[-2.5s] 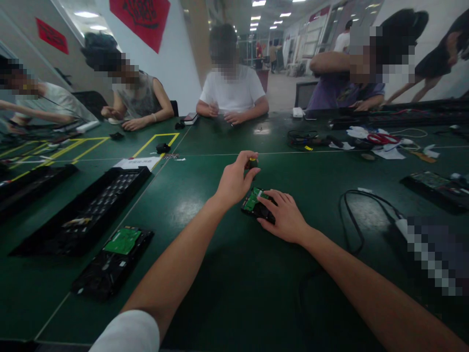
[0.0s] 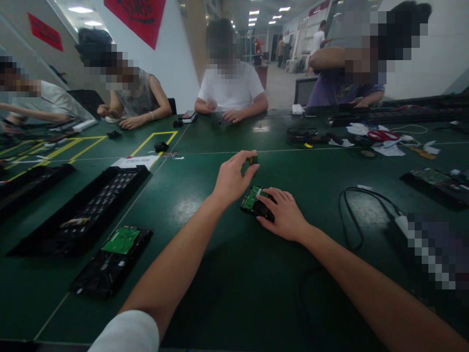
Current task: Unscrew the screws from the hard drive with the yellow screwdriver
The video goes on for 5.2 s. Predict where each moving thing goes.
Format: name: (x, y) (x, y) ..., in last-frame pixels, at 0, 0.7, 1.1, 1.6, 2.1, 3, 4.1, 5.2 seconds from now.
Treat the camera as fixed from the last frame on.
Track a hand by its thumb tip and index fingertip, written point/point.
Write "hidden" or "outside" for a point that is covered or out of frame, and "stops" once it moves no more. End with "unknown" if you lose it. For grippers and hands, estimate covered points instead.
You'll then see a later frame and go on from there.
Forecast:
left hand: (257, 165)/(258, 154) (248, 162)/(256, 153) (257, 165)/(250, 156) (252, 162)/(256, 154) (254, 165)/(256, 154) (253, 164)/(256, 154) (251, 164)/(257, 153) (256, 166)/(254, 154)

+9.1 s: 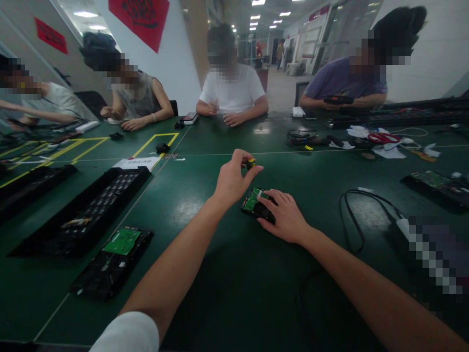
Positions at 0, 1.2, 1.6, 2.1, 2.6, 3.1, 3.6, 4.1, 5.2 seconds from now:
yellow and black screwdriver: (251, 166) (252, 167) (252, 166) (253, 168) (247, 164) (259, 167) (264, 173) (266, 180) (260, 178)
left hand: (260, 167)/(252, 159) (254, 163)/(256, 157) (259, 167)/(256, 159) (250, 163)/(257, 157) (256, 164)/(248, 159) (258, 168)/(262, 162) (267, 169)/(267, 167) (273, 173)/(269, 169) (264, 161)/(266, 168)
right hand: (261, 218)/(258, 198) (261, 218)/(258, 198) (261, 218)/(258, 198) (261, 218)/(259, 199) (261, 218)/(259, 199) (266, 222)/(262, 202) (269, 226)/(266, 204) (275, 227)/(268, 205) (275, 228)/(268, 205)

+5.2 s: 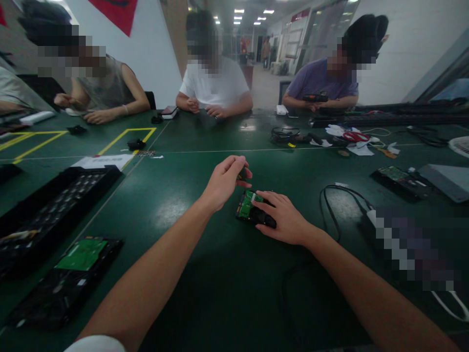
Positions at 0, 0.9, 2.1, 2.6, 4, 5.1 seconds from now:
left hand: (245, 158)/(248, 166) (245, 164)/(251, 169) (241, 161)/(245, 167) (245, 161)/(249, 169) (247, 165)/(251, 170) (253, 165)/(252, 168)

